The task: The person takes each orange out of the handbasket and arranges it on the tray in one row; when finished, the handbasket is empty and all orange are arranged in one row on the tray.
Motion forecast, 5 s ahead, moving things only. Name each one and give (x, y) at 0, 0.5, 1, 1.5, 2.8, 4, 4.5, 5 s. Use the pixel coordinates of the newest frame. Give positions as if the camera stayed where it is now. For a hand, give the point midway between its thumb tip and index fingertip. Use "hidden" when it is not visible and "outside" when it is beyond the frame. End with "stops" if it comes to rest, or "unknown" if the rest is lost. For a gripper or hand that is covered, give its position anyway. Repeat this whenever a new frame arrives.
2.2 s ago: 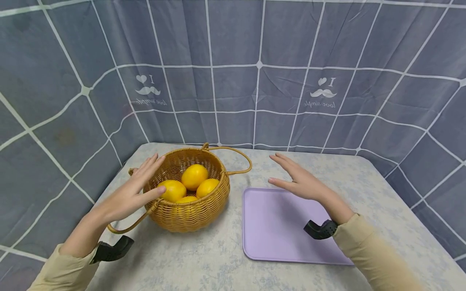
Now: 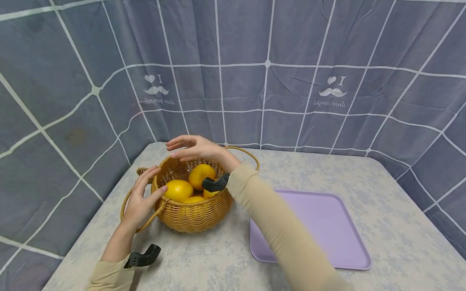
right hand: (168, 150) (169, 165) (169, 176) (168, 183) (172, 188) (173, 194) stops

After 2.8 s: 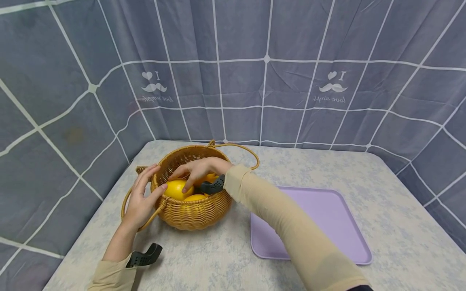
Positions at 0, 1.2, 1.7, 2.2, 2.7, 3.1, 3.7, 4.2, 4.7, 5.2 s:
orange: (178, 191) (180, 192) (179, 191) (179, 190) (179, 189) (181, 187) (183, 177) (195, 166) (220, 156) (250, 163)
right hand: (172, 186) (173, 192) (173, 190) (174, 191) (174, 189) (176, 188) (178, 175) (190, 163) (217, 151) (248, 157)

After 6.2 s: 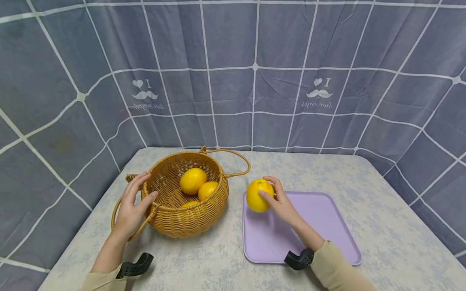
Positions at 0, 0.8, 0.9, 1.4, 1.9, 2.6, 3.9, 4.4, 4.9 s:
orange: (260, 196) (257, 210) (256, 211) stops
right hand: (259, 185) (253, 197) (252, 198) (250, 199) (249, 209) stops

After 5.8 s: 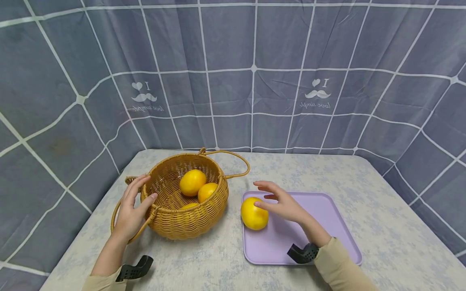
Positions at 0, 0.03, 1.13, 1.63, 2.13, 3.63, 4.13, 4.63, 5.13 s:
orange: (193, 183) (193, 183) (193, 183) (193, 183) (193, 183) (193, 183) (190, 185) (185, 191) (184, 193)
right hand: (252, 194) (252, 193) (212, 155) (189, 145) (172, 148) (170, 183) (174, 187) (178, 192) (177, 192)

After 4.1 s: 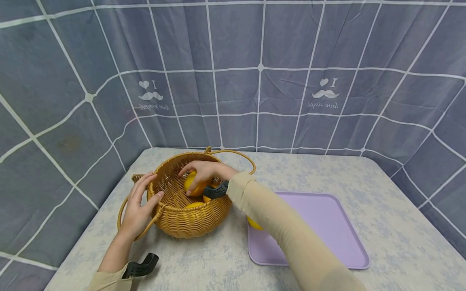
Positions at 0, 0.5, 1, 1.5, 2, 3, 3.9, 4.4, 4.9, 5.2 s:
orange: (195, 184) (190, 190) (190, 192) (188, 193) (183, 193) (178, 182) (198, 170) (212, 165) (234, 167) (247, 175)
right hand: (179, 185) (183, 191) (183, 190) (182, 192) (178, 191) (175, 178) (197, 167) (212, 163) (235, 166) (248, 174)

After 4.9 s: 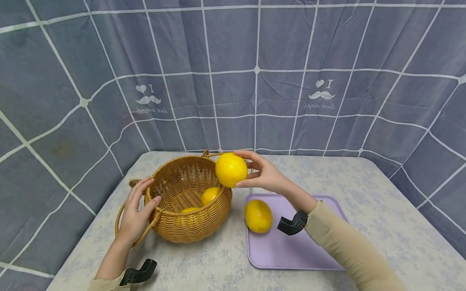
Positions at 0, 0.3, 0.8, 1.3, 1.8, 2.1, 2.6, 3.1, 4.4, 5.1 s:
orange: (232, 170) (244, 177) (263, 186) (275, 193) (285, 201) (288, 205) (288, 211) (287, 215) stops
right hand: (232, 169) (246, 176) (264, 186) (277, 193) (287, 200) (290, 204) (290, 210) (289, 214) stops

